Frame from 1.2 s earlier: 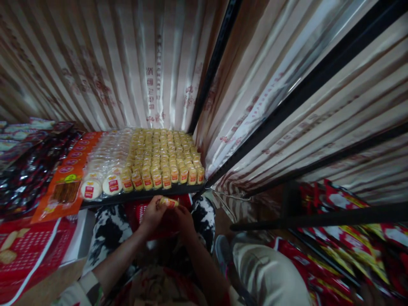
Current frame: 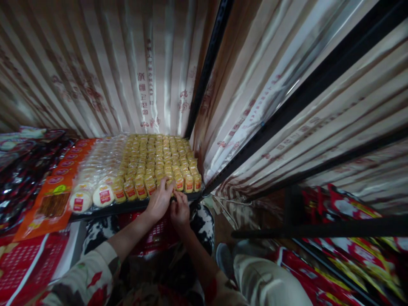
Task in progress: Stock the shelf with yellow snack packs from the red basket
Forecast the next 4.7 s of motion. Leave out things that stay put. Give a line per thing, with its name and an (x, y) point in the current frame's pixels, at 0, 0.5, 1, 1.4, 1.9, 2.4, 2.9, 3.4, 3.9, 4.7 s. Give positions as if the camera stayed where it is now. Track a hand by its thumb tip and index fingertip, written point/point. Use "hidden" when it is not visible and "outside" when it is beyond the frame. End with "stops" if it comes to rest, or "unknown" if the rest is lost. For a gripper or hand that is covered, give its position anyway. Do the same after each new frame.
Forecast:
left hand: (168, 192)/(173, 182) (159, 200)/(162, 190) (160, 200)/(165, 189) (164, 207)/(170, 195) (167, 205)/(173, 194) (163, 207)/(169, 197) (152, 201)/(153, 188) (155, 207)/(159, 194) (159, 207)/(164, 193) (166, 209)/(172, 197)
right hand: (174, 201)/(172, 190) (174, 202)/(169, 190) (175, 200)/(170, 188) (175, 202)/(172, 189) (178, 198)/(179, 184) (175, 198)/(174, 184) (176, 198)/(175, 184) (177, 200)/(177, 187) (188, 198)/(192, 183) (188, 197)/(195, 185)

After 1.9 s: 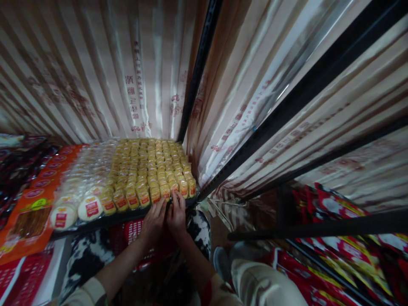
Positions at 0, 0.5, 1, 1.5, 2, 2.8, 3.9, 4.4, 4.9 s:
left hand: (162, 214)/(168, 202) (157, 216)/(163, 206) (145, 211)/(146, 196) (148, 218)/(152, 203) (153, 216)/(158, 201) (161, 219)/(167, 206) (180, 205)/(185, 194) (188, 203)/(195, 191) (188, 203)/(196, 191)
right hand: (173, 206)/(173, 191) (169, 206)/(168, 191) (170, 206)/(169, 192) (172, 209)/(171, 194) (183, 205)/(187, 190) (183, 205)/(190, 192) stops

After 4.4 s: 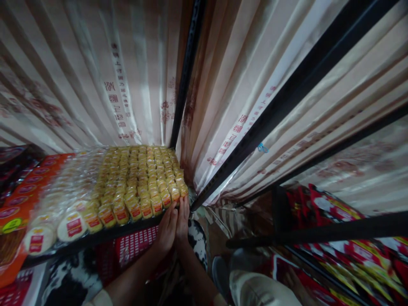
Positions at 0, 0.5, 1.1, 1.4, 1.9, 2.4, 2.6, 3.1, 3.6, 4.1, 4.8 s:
left hand: (180, 214)/(188, 200) (181, 213)/(189, 199) (171, 220)/(172, 209) (174, 219)/(177, 207) (176, 215)/(178, 202) (174, 217)/(178, 205) (172, 218)/(174, 205) (171, 219)/(174, 207) (152, 190)/(160, 185) (160, 181)/(161, 184) (165, 181)/(165, 184)
right hand: (176, 213)/(182, 200) (177, 212)/(182, 200) (174, 220)/(174, 206) (174, 218)/(175, 204) (172, 217)/(175, 203) (173, 217)/(176, 204) (175, 218)/(176, 205) (171, 215)/(172, 203) (167, 202)/(182, 191) stops

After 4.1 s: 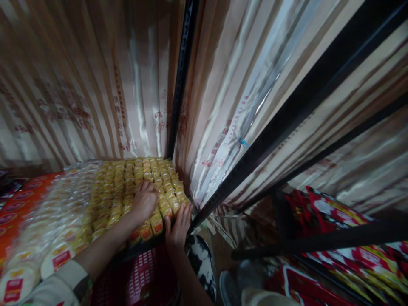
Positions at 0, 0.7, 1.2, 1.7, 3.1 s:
left hand: (158, 197)/(160, 199) (163, 196)/(164, 198) (160, 193)/(162, 188) (162, 191)/(163, 189) (165, 184)/(169, 187)

